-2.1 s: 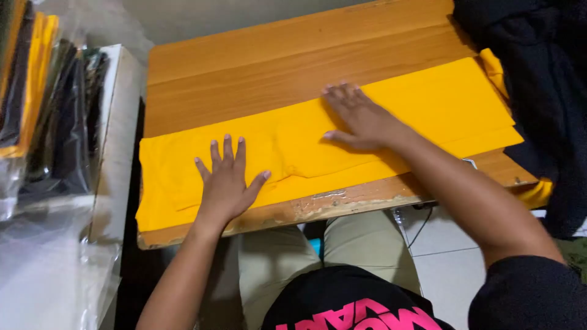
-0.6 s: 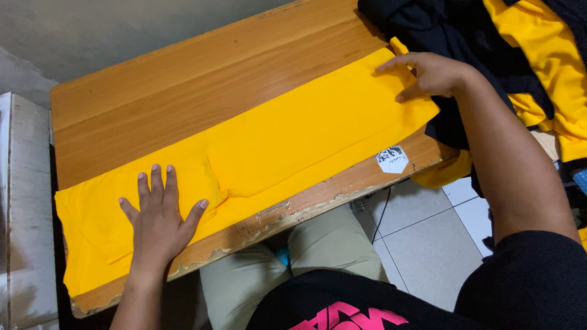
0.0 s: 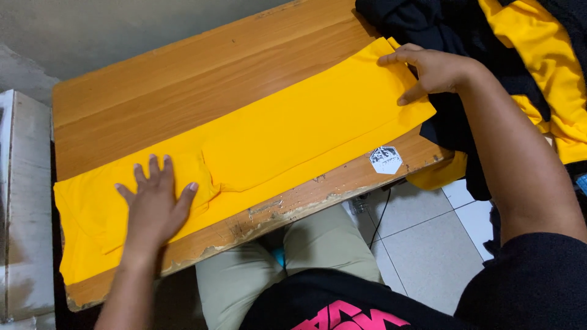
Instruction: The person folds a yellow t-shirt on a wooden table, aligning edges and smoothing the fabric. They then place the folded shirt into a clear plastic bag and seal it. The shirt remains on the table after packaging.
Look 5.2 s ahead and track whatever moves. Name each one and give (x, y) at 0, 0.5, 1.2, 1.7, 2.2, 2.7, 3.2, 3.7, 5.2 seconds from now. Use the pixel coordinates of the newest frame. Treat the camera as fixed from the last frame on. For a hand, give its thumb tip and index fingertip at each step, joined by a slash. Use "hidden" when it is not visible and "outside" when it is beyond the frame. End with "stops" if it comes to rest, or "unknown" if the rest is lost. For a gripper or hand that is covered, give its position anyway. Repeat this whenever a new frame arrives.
yellow t-shirt: (248, 159) (250, 157) (248, 155) (230, 164) (229, 161) (229, 159) (228, 160) (231, 161) (223, 155)
left hand: (194, 184)/(167, 159) (407, 157)/(400, 114) (324, 74)/(334, 86) (320, 81)/(331, 91) (354, 121)/(328, 97) (342, 134)/(332, 120) (334, 140)/(316, 120) (330, 143)/(313, 127) (300, 79)/(293, 86)
right hand: (404, 102)/(381, 63) (408, 103)/(380, 55) (390, 112)/(351, 62) (334, 76)/(322, 61) (319, 69)/(317, 73) (309, 79)/(311, 79) (307, 82)/(309, 80) (307, 81)/(310, 79) (316, 77)/(309, 69)

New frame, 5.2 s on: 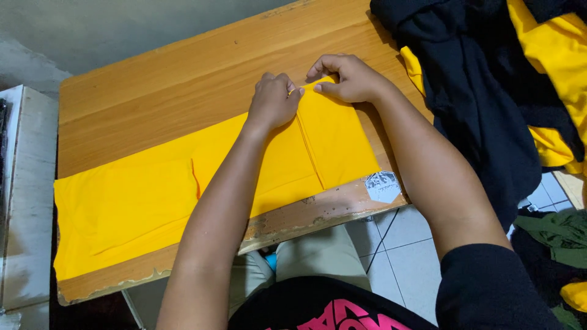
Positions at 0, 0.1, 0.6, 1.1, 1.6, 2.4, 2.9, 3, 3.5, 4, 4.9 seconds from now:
yellow t-shirt: (213, 165) (212, 165) (219, 166) (217, 173) (217, 174) (211, 178) (213, 177) (214, 177) (216, 177) (217, 176) (224, 173)
left hand: (300, 88)/(293, 94) (299, 89)/(292, 96) (313, 98)/(303, 83) (391, 154)/(357, 113) (332, 126)/(310, 95) (286, 101)/(286, 92) (294, 111)/(287, 105) (295, 112)/(287, 105) (388, 192)/(377, 142) (390, 224)/(388, 177) (169, 230)/(142, 186)
right hand: (315, 88)/(309, 78) (320, 86)/(313, 77) (325, 79)/(329, 67) (319, 74)/(329, 55) (339, 94)/(330, 82) (337, 195)/(334, 170) (324, 189)/(330, 182) (322, 192)/(330, 189) (358, 115)/(349, 99) (327, 74)/(338, 48) (288, 184)/(266, 139)

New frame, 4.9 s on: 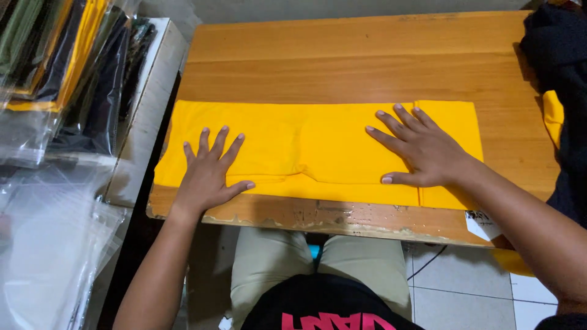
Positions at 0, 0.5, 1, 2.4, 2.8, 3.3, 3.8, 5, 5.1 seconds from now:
yellow t-shirt: (321, 151) (331, 133) (336, 133) (337, 134) (336, 129) (332, 129) stops
left hand: (254, 184)/(244, 137) (261, 133)/(265, 96) (309, 128)/(305, 98) (265, 81)/(247, 55) (326, 108)/(316, 74) (302, 99)/(288, 72) (308, 101)/(292, 75) (466, 247)/(459, 193) (466, 247)/(460, 194)
right hand: (380, 182)/(369, 133) (380, 176)/(382, 128) (376, 173)/(385, 126) (378, 176)/(387, 130) (378, 174)/(390, 127) (413, 184)/(436, 127) (400, 202)/(428, 133) (440, 119)/(470, 112) (442, 102)/(469, 108)

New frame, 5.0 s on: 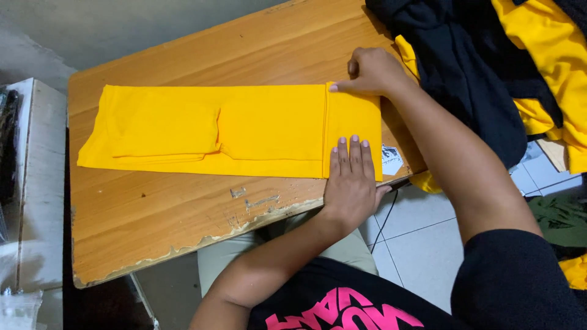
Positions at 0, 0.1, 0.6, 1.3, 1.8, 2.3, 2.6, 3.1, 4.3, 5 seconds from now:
left hand: (389, 187)/(367, 144) (390, 186)/(368, 144) (391, 188)/(373, 145) (390, 189)/(379, 146) (389, 189)/(377, 145) (387, 182)/(372, 169) (384, 174)/(370, 167) (404, 157)/(372, 138) (357, 126)/(347, 133) (329, 159)/(316, 127)
right hand: (330, 87)/(352, 73) (326, 72)/(350, 70) (317, 80)/(342, 77) (364, 97)/(369, 70) (368, 70)/(375, 64) (380, 93)/(361, 83) (381, 98)/(363, 91) (374, 98)/(365, 95) (350, 85)/(337, 82) (323, 50)/(320, 56)

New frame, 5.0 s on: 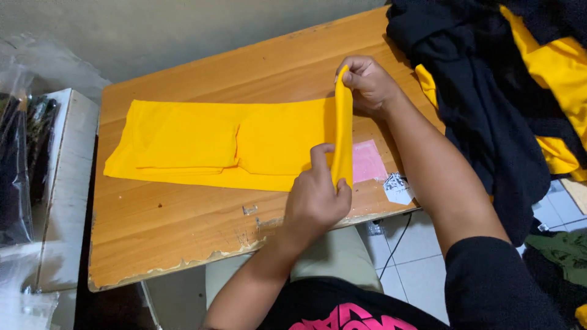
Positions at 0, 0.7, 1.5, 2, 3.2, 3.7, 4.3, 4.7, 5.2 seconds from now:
yellow t-shirt: (246, 144) (243, 146) (267, 149) (216, 123) (218, 146) (213, 146) (216, 142) (207, 144) (206, 147)
left hand: (341, 183)/(330, 150) (332, 173)/(333, 188) (324, 147)/(338, 163) (140, 134)/(174, 129) (150, 170)/(164, 169) (154, 174)/(163, 170) (163, 172)/(151, 169) (137, 151)/(128, 149) (210, 205)/(192, 192)
right hand: (342, 77)/(338, 81) (329, 72)/(325, 75) (346, 18)/(338, 24) (176, 13)/(183, 14) (176, 99)/(183, 101) (169, 99)/(173, 102) (207, 102)/(218, 94) (248, 122)/(255, 112) (272, 144)/(273, 126)

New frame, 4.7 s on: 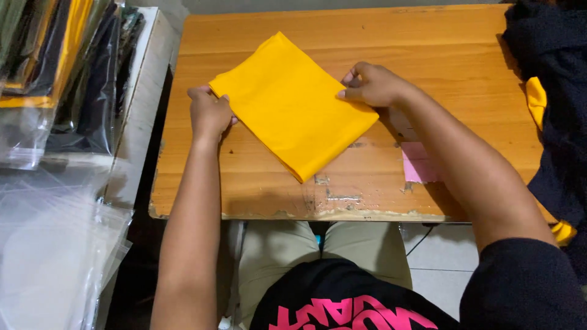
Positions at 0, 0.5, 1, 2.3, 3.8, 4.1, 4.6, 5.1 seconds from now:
yellow t-shirt: (292, 105) (296, 108) (300, 124) (299, 125) (303, 130) stops
left hand: (223, 94)/(214, 89) (289, 168)/(269, 150) (256, 189)/(247, 174) (330, 223)/(303, 179) (246, 78)/(236, 69) (251, 84)/(237, 72) (250, 74)/(239, 79) (247, 61)/(240, 73)
right hand: (340, 94)/(348, 85) (362, 123)/(364, 105) (362, 164)/(367, 139) (332, 204)/(324, 168) (321, 58)/(335, 44) (314, 68)/(330, 52) (319, 56)/(329, 63) (322, 51)/(334, 62)

